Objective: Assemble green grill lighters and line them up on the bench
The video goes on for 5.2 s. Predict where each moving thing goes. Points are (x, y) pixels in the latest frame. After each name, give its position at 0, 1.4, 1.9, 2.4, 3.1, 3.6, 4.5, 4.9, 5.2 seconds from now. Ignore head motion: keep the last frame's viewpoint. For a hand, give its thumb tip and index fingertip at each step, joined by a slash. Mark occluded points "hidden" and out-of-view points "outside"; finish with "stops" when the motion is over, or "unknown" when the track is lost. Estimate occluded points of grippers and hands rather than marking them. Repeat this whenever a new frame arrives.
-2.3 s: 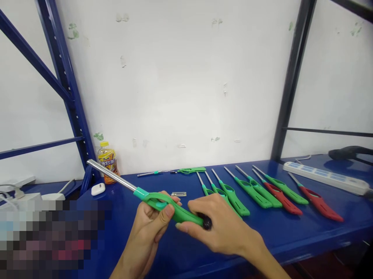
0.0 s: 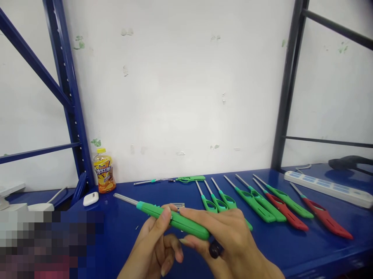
green grill lighter: (166, 216) (164, 212) (183, 198) (176, 216) (176, 229) (180, 251) (184, 262) stops
small red-handled screwdriver: (216, 249) (221, 227) (236, 209) (228, 216) (232, 206) (234, 199) (241, 195) (235, 200) (233, 202)
left hand: (172, 205)/(177, 208) (170, 206)/(169, 209) (182, 224)/(180, 244) (163, 220)/(170, 200) (168, 232)/(180, 228) (177, 257)/(187, 255) (187, 276)/(200, 261) (138, 224)/(143, 221) (136, 226)/(137, 226)
right hand: (185, 240)/(176, 212) (192, 213)/(212, 237) (212, 190)/(232, 220) (203, 197)/(221, 229) (222, 181)/(221, 198) (213, 187)/(216, 197) (222, 189)/(219, 197) (215, 193)/(217, 204) (213, 195)/(216, 208)

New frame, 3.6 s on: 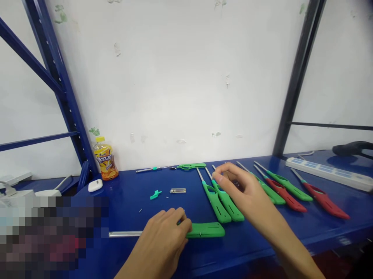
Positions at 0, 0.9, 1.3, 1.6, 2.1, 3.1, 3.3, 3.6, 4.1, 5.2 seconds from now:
green grill lighter: (181, 231) (185, 241) (185, 239) (185, 239) (185, 239) (185, 239) (185, 239) (185, 239) (185, 239) (186, 236)
small red-handled screwdriver: (236, 184) (243, 180) (237, 185) (235, 186) (233, 178) (198, 197) (199, 198) (201, 192) (203, 188) (222, 199)
tiny metal screw: (140, 210) (140, 210) hidden hidden hidden hidden (171, 200) (172, 197) (172, 194) (204, 219)
left hand: (179, 236)/(188, 234) (188, 252)/(200, 240) (141, 208)/(145, 205) (139, 209)/(141, 209) (142, 205)/(141, 213) (177, 194)/(176, 200) (176, 192)/(174, 196) (174, 190)/(175, 194) (174, 190)/(171, 192) (205, 219)/(206, 225)
right hand: (215, 172)/(217, 182) (224, 174)/(220, 182) (216, 178)/(218, 189) (214, 180)/(217, 192) (221, 175)/(212, 175) (200, 203)/(201, 206) (200, 202)/(202, 204) (204, 192)/(203, 192) (207, 188)/(208, 189) (219, 190)/(218, 188)

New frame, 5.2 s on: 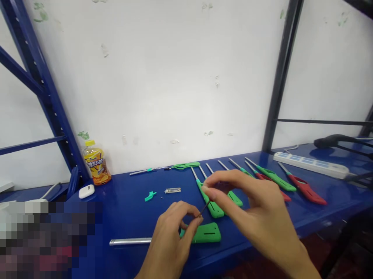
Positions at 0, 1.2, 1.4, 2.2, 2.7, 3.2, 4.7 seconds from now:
green grill lighter: (182, 234) (162, 234) (163, 234) (165, 233) (166, 231) (167, 231) (164, 232)
small red-handled screwdriver: (213, 195) (209, 194) (207, 191) (208, 190) (209, 193) (208, 193) (202, 199)
left hand: (200, 216)/(201, 222) (200, 220)/(203, 226) (200, 220)/(203, 229) (202, 222)/(206, 230) (203, 222)/(205, 236) (202, 224)/(206, 235) (204, 233)/(205, 229)
right hand: (210, 187)/(209, 186) (202, 190)/(198, 189) (199, 187)/(193, 183) (201, 184)/(195, 178) (202, 186)/(194, 181) (202, 186)/(194, 176) (195, 200)/(182, 192)

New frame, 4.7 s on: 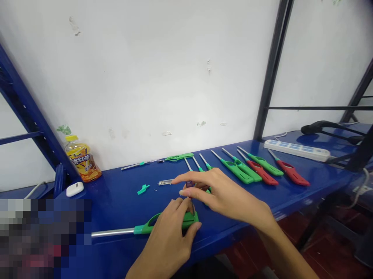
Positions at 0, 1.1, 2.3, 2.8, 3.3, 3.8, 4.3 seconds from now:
small red-handled screwdriver: (190, 189) (197, 192) (194, 191) (196, 191) (196, 193) (196, 191) (196, 195)
left hand: (195, 221)/(196, 217) (191, 210)/(193, 218) (190, 207)/(196, 217) stops
right hand: (182, 191)/(170, 184) (187, 180)/(203, 188) (190, 183)/(177, 188) (183, 191)/(194, 194) (192, 181)/(184, 189) (180, 188)/(203, 190) (180, 186)/(206, 188)

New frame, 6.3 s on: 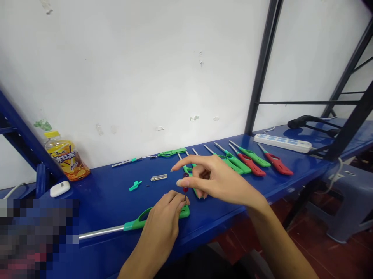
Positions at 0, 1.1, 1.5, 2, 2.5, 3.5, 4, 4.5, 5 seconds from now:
green grill lighter: (146, 219) (145, 219) (145, 218) (146, 216) (145, 217) (145, 213) (153, 198) (152, 196) (155, 193)
left hand: (181, 200)/(189, 210) (181, 201)/(190, 210) (181, 201)/(190, 210) (180, 201)/(190, 210) (183, 203)/(190, 209) (169, 211)/(182, 193) (169, 211)/(182, 199) (170, 213)/(183, 200) (169, 209)/(179, 189)
right hand: (177, 181)/(179, 181) (178, 180)/(178, 186) (178, 182)/(185, 189) (174, 177)/(192, 187) (173, 173)/(193, 182) (177, 174)/(195, 180) (176, 175)/(191, 181) (174, 176)/(195, 180) (177, 173)/(196, 180)

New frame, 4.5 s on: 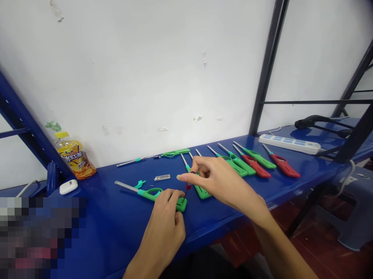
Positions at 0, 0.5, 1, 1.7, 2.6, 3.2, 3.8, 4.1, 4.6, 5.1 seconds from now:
green grill lighter: (156, 196) (158, 193) (147, 191) (151, 190) (154, 192) (156, 195) (158, 202) (164, 204) (162, 204) (162, 209)
small red-handled screwdriver: (188, 186) (188, 185) (188, 184) (197, 185) (200, 185) (199, 184) (197, 184) (200, 183) stops
left hand: (173, 213)/(187, 201) (172, 209)/(182, 189) (172, 210)/(181, 191) (177, 207)/(189, 189) (182, 208)/(194, 190) (185, 208)/(195, 194) (182, 203)/(192, 202) (167, 191)/(178, 202) (169, 200)/(171, 204) (169, 207)/(176, 200)
right hand: (178, 177)/(198, 181) (181, 174)/(199, 181) (184, 176)/(200, 181) (197, 179)/(210, 183) (200, 176)/(214, 182) (197, 174)/(209, 180) (193, 173)/(205, 179) (195, 171)/(206, 178) stops

